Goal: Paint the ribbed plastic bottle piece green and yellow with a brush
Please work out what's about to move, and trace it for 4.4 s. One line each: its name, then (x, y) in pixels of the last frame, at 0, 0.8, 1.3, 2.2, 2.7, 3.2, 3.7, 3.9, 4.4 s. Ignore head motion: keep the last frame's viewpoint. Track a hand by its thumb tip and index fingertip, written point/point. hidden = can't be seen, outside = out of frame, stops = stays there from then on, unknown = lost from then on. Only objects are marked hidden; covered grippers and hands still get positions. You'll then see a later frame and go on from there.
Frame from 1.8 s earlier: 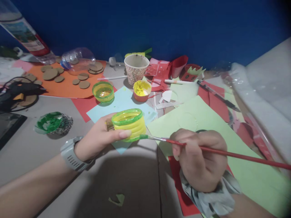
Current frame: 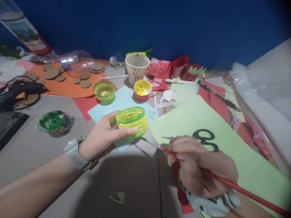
long red paintbrush: (209, 174) (220, 170) (220, 162) (216, 180) (211, 179) (221, 178) (231, 178) (247, 178) (274, 183)
left hand: (136, 128)/(139, 115) (137, 127)/(137, 115) (138, 126)/(138, 113) (139, 124)/(139, 113) (139, 125)/(139, 113) (138, 125)/(139, 112) (137, 123)/(137, 112) (137, 123)/(137, 111) (134, 121)/(137, 112)
right hand: (175, 155)/(173, 163) (181, 149)/(175, 161) (178, 145)/(172, 158) (167, 156)/(162, 156) (165, 154)/(159, 157) unknown

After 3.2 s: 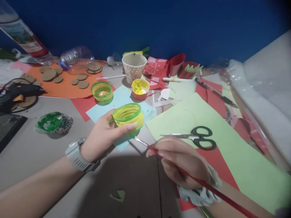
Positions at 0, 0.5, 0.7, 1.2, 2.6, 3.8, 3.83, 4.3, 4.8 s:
yellow and green ribbed plastic bottle piece: (129, 118) (128, 117) (129, 118) (128, 119) (131, 128) (137, 122) (137, 122) (135, 120) (126, 114)
long red paintbrush: (214, 172) (224, 171) (238, 171) (263, 174) (198, 159) (186, 156) (186, 156) (173, 156) (177, 162)
left hand: (136, 124)/(137, 111) (135, 122)/(135, 111) (135, 123)/(134, 111) (132, 120)/(134, 111) (133, 137)/(134, 117) (136, 130)/(135, 114) (136, 130)/(136, 114) (138, 134)/(136, 113) (127, 115)/(129, 108)

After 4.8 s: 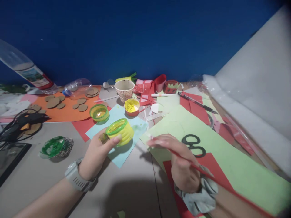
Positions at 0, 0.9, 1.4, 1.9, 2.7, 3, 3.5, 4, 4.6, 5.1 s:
long red paintbrush: (163, 172) (167, 184) (167, 179) (163, 183) (175, 177) (176, 175) (177, 176) (183, 175) (162, 183) (168, 180)
left hand: (120, 134)/(123, 127) (125, 133)/(126, 127) (126, 134)/(126, 127) (125, 133)/(126, 127) (125, 133)/(125, 127) (125, 133)/(125, 127) (125, 134)/(125, 126) (123, 133)/(124, 125) (123, 132)/(126, 127) (126, 135)/(125, 129)

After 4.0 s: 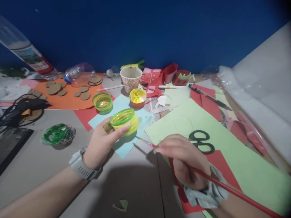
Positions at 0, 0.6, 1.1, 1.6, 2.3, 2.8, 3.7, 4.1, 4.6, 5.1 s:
long red paintbrush: (202, 174) (174, 180) (183, 177) (206, 167) (206, 156) (205, 154) (200, 172) (213, 156) (251, 164) (273, 148)
left hand: (129, 124)/(130, 115) (129, 122)/(132, 117) (132, 126)/(131, 120) (132, 127)/(132, 120) (133, 128)/(133, 121) (133, 128)/(132, 120) (133, 127)/(133, 119) (132, 127)/(132, 121) (128, 128)/(130, 121) (119, 123)/(126, 118)
right hand: (174, 158)/(160, 153) (159, 183)/(147, 170) (170, 178)/(151, 165) (173, 159)/(159, 151) (177, 151)/(163, 148) (183, 150)/(169, 146) (175, 164)/(159, 153) (189, 151)/(173, 145) (204, 152)/(182, 148) (203, 119)/(191, 123)

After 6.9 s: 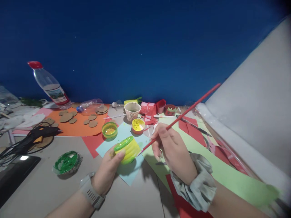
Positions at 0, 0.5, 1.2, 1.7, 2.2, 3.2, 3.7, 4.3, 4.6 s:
long red paintbrush: (178, 119) (173, 120) (171, 119) (170, 122) (175, 118) (177, 120) (220, 110) (225, 114) (222, 108)
right hand: (159, 124)/(153, 140) (162, 118)/(155, 134) (162, 116)/(155, 132) (161, 117)/(155, 133) (163, 117)/(156, 131) (167, 116)/(161, 132) (164, 127)/(157, 143) (172, 124)/(164, 142) (173, 121)/(165, 140)

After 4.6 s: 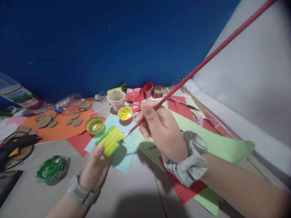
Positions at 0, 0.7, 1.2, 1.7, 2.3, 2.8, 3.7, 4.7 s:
yellow and green ribbed plastic bottle piece: (110, 141) (108, 143) (108, 144) (107, 144) (107, 144) (106, 145) (106, 144) (100, 137)
long red paintbrush: (196, 70) (184, 85) (206, 74) (205, 74) (207, 79) (204, 77) (156, 157) (129, 156)
left hand: (102, 138)/(111, 131) (96, 141)/(110, 130) (96, 140)/(105, 129) (94, 141)/(107, 129) (93, 140)/(107, 130) (90, 140)/(108, 130) (101, 152)/(113, 134) (102, 146)/(109, 132)
right hand: (144, 101)/(141, 125) (150, 95)/(147, 120) (146, 106)/(140, 127) (146, 106)/(146, 132) (146, 107)/(148, 132) (147, 104)/(146, 129) (116, 129)/(123, 142) (113, 144)/(117, 153)

